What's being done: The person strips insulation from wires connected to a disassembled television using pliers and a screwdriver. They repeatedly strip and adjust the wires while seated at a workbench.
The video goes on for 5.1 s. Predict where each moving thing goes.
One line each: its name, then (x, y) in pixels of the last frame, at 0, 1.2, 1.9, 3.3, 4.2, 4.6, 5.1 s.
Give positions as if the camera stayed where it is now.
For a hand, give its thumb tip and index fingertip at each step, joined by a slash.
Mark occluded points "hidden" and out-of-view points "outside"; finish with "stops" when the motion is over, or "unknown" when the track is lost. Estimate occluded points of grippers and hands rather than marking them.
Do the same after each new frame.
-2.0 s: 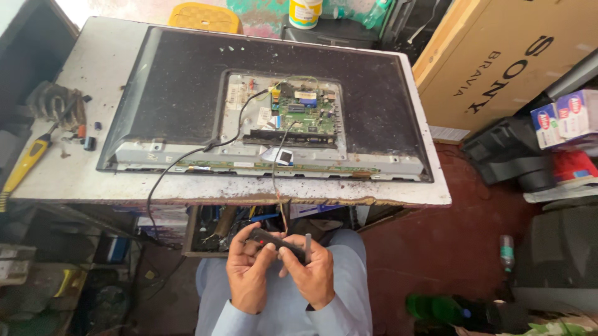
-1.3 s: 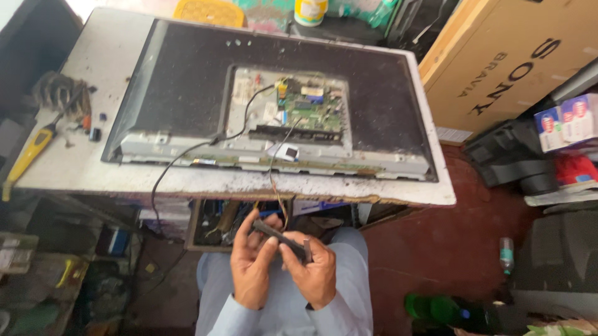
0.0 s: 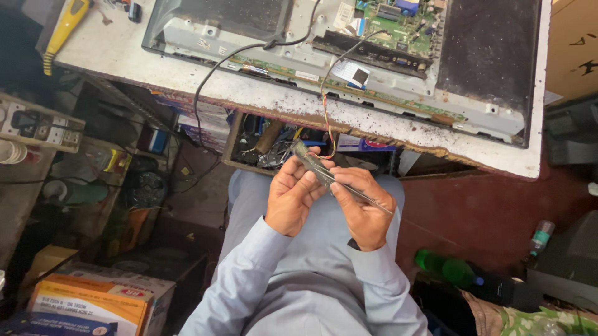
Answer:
metal tweezers: (360, 193) (353, 184) (357, 197) (361, 187) (364, 190) (365, 202) (369, 203)
right hand: (334, 186)/(338, 176) (342, 180)/(341, 171) (333, 187)/(336, 179) (347, 182)/(348, 173) (350, 185)/(352, 177) (343, 192)/(346, 183) (347, 194)/(350, 186)

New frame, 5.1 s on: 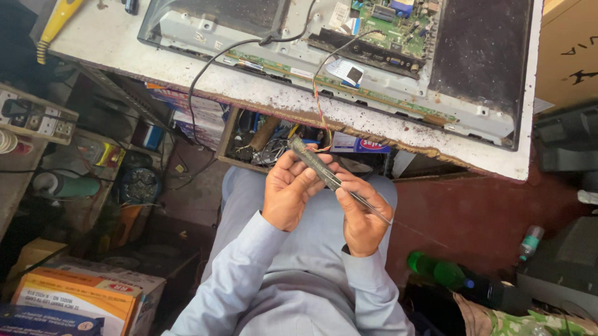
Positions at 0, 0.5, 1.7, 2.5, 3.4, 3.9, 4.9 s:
metal tweezers: (362, 201) (359, 191) (363, 210) (369, 211) (374, 215) (375, 215) (358, 182)
right hand: (340, 192)/(344, 184) (347, 185)/(351, 177) (340, 196)/(345, 191) (345, 199)/(349, 192) (350, 201)/(354, 197) (350, 202)/(354, 197) (369, 191)/(368, 186)

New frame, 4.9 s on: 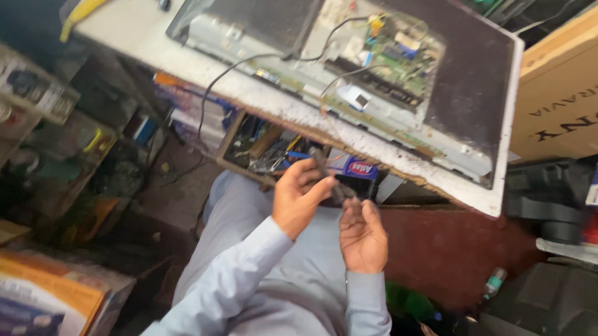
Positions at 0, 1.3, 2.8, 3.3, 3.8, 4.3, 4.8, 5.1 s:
narrow button circuit board with attached wires: (327, 175) (263, 170) hidden hidden (286, 160) hidden hidden hidden
metal tweezers: (356, 201) hidden hidden (254, 172) (244, 28) (246, 9) outside outside
left hand: (327, 181)/(320, 163) (258, 179)/(262, 165) (273, 184)/(259, 201) (254, 172)/(262, 176) (238, 51)/(238, 32) (287, 12)/outside (311, 230)/(320, 205) (245, 167)/(250, 122)
right hand: (366, 210)/(366, 205) (276, 186)/(287, 179) (288, 173)/(290, 166) (254, 182)/(253, 173) (353, 212)/(354, 206) (371, 200)/(363, 195) (349, 176)/(290, 156) (332, 181)/(266, 175)

